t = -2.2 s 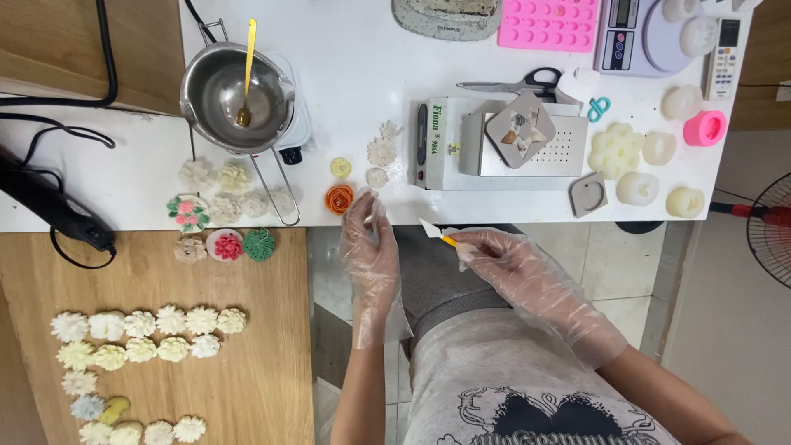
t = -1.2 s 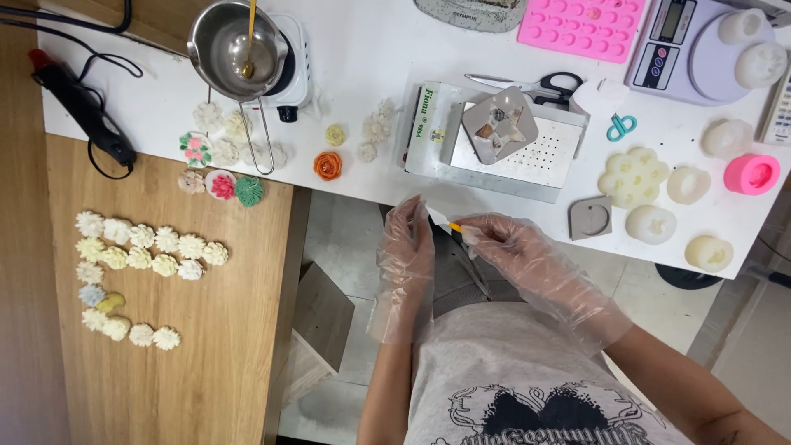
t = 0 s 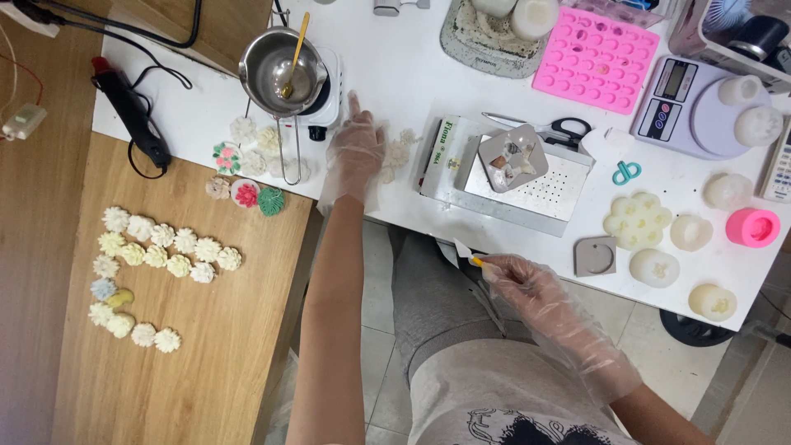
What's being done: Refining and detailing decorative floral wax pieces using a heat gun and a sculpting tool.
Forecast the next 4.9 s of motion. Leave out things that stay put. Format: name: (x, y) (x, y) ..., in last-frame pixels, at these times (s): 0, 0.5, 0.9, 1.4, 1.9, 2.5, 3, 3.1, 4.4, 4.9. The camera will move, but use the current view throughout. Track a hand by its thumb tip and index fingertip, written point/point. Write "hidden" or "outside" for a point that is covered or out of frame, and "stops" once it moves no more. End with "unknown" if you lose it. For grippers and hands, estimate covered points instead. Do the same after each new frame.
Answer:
yellow-handled sculpting knife: (475, 260) (473, 249) (417, 186) (386, 133) (375, 131) (355, 110) (294, 97) (335, 77) (386, 110) (323, 77)
left hand: (382, 127)/(363, 105) (383, 121)/(359, 90) (355, 160)/(342, 149) (370, 171)/(351, 136) (391, 165)/(357, 124) (374, 144)/(367, 143) (277, 130)/(289, 121) (286, 135)/(298, 121) (387, 127)/(372, 101) (271, 102)/(291, 117)
right hand: (488, 277)/(482, 266) (486, 273)/(480, 256) (432, 209)/(424, 186) (400, 151)/(389, 131) (379, 139)/(377, 129) (366, 130)/(358, 109) (315, 115)/(295, 93) (351, 105)/(335, 78) (392, 125)/(385, 111) (342, 98)/(327, 77)

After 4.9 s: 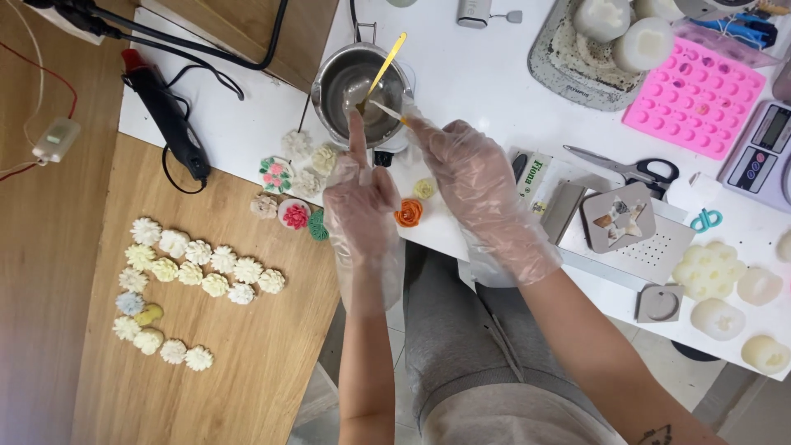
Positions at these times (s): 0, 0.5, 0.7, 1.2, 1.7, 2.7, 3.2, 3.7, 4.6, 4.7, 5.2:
yellow-handled sculpting knife: (402, 119) (387, 123) (404, 134) (604, 265) (696, 244) (682, 194) (629, 219) (624, 216) (624, 234) (625, 238) (643, 235)
gray square star mold with shells: (618, 218) (618, 218) (618, 218) (618, 218) (637, 203) (626, 209) (607, 214) (600, 213) stops
left hand: (341, 148)/(364, 169) (337, 166)/(347, 169) (338, 166)/(358, 168) (517, 210)/(495, 180) (614, 244)/(601, 173) (631, 231)/(593, 165) (582, 254)/(589, 176) (571, 249)/(569, 180) (570, 251)/(567, 180) (568, 251)/(565, 180) (575, 250)/(557, 184)
right hand: (421, 143)/(408, 120) (403, 146)/(391, 129) (424, 162)/(409, 128) (613, 299)/(604, 273) (707, 271)/(700, 246) (690, 205)/(687, 190) (647, 232)/(640, 214) (649, 223)/(638, 214) (647, 244)/(634, 229) (642, 248)/(634, 234) (658, 250)/(651, 232)

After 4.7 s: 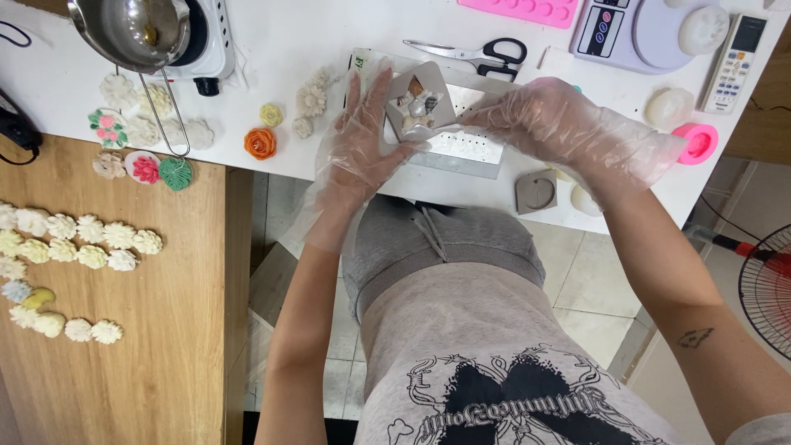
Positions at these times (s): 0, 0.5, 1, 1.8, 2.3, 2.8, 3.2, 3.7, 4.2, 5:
yellow-handled sculpting knife: (460, 126) (463, 116) (460, 139) (432, 155) (176, 101) (162, 37) outside (349, 34) (558, 107) (522, 106)
gray square star mold with shells: (419, 103) (412, 98) (425, 95) (425, 95) (425, 95) (425, 95) (425, 95) (425, 95) (437, 101) (429, 143)
left hand: (420, 154)/(383, 69) (421, 151)/(375, 75) (385, 165)/(401, 183) (366, 139)/(428, 167) (140, 120)/(222, 92) (72, 67)/(174, 43) outside/(136, 2) (212, 31)/(251, 36) (453, 139)/(406, 76) (451, 165)/(369, 133)
right hand: (479, 135)/(468, 120) (479, 130)/(471, 111) (470, 156)/(460, 140) (452, 177)/(439, 153) (202, 122)/(171, 96) (172, 50)/(173, 46) (194, 20)/outside (355, 66)/(349, 31) (550, 119)/(551, 117) (519, 122)/(537, 93)

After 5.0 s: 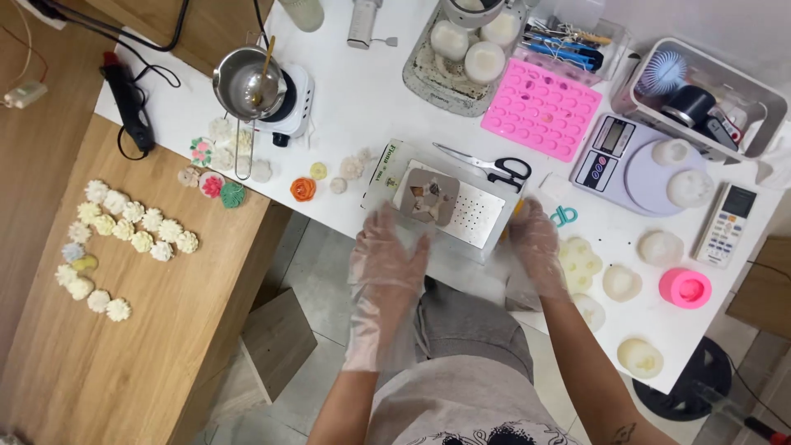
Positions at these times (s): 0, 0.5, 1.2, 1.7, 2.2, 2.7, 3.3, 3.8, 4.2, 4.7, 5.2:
black heat gun with red nozzle: (127, 103) (127, 103) (127, 103) (127, 103) (182, 118) (84, 112) (69, 264) (145, 250) (286, 67) (351, 143) (458, 180)
small white tissue pad: (552, 190) (541, 183) (462, 184) (260, 180) (397, 234) (345, 229) hidden hidden hidden hidden hidden
right hand: (513, 219)/(532, 199) (530, 200)/(550, 173) (453, 186)/(465, 162) (269, 197)/(264, 170) (385, 245)/(398, 229) (337, 243)/(342, 221) (51, 341)/outside (136, 303)/outside (371, 217)/(420, 188) (330, 166)/(288, 91) (385, 189)/(423, 147)

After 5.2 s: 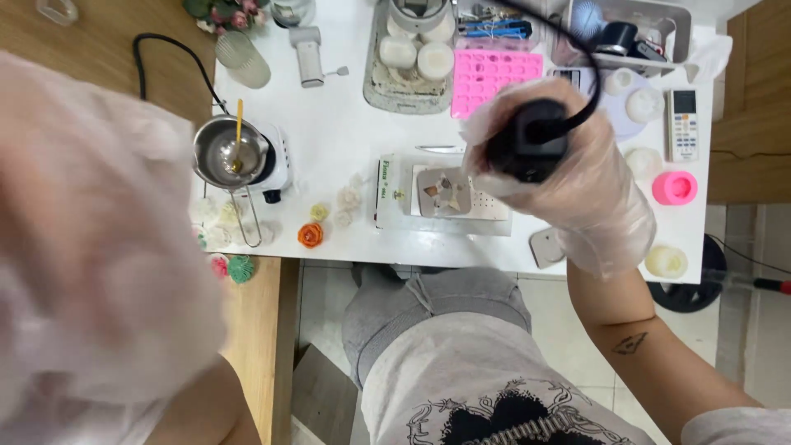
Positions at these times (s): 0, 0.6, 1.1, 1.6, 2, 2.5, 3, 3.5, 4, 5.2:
black heat gun with red nozzle: (529, 140) (518, 127) (436, 110) (405, 123) (402, 134) (405, 132) (411, 127) stops
left hand: (113, 65)/(206, 26) (209, 121)/(291, 157) (229, 124)/(302, 169) (225, 116)/(285, 146) (231, 114)/(286, 138) (237, 163)/(268, 171) (223, 186)/(249, 191) (228, 196)/(252, 198) (238, 199)/(258, 200) (252, 201)/(267, 198)
right hand: (467, 174)/(496, 121) (495, 106)/(522, 102) (450, 79)/(409, 86) (372, 78)/(361, 103) (347, 81)/(355, 109) (351, 79)/(353, 104) (372, 73)/(375, 107) (369, 70)/(370, 100) (382, 71)/(380, 104) (377, 77)/(370, 104)

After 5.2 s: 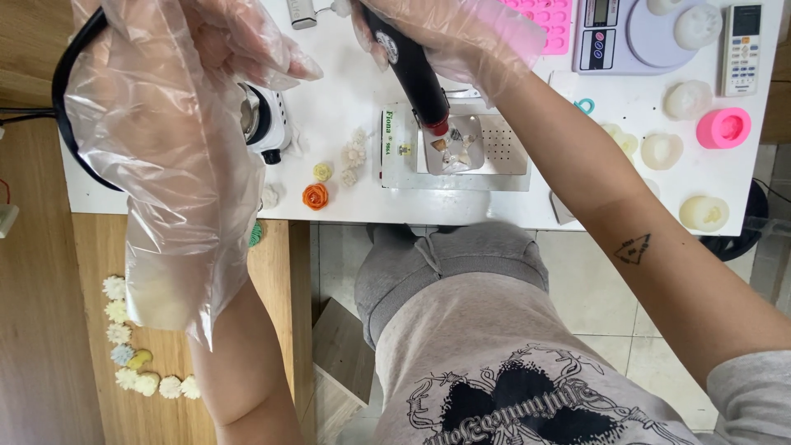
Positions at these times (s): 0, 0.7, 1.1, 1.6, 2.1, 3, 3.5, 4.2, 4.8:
black heat gun with red nozzle: (408, 66) (412, 67) (416, 67) (415, 73) (417, 70) (399, 84) (401, 84) (415, 71) hidden
left hand: (229, 154)/(247, 150) (234, 153)/(250, 149) (227, 66)/(256, 62) (247, 65)/(270, 55) (238, 68)/(268, 57) (201, 65)/(252, 82) (173, 68)/(253, 99) (175, 66)/(267, 95) (338, 7)/(379, 44)
right hand: outside/(355, 34) outside/(366, 30) outside/(372, 32) outside/(374, 39) (375, 0)/(370, 37) (332, 17)/(347, 55) (331, 11)/(347, 51) outside/(370, 32) unknown

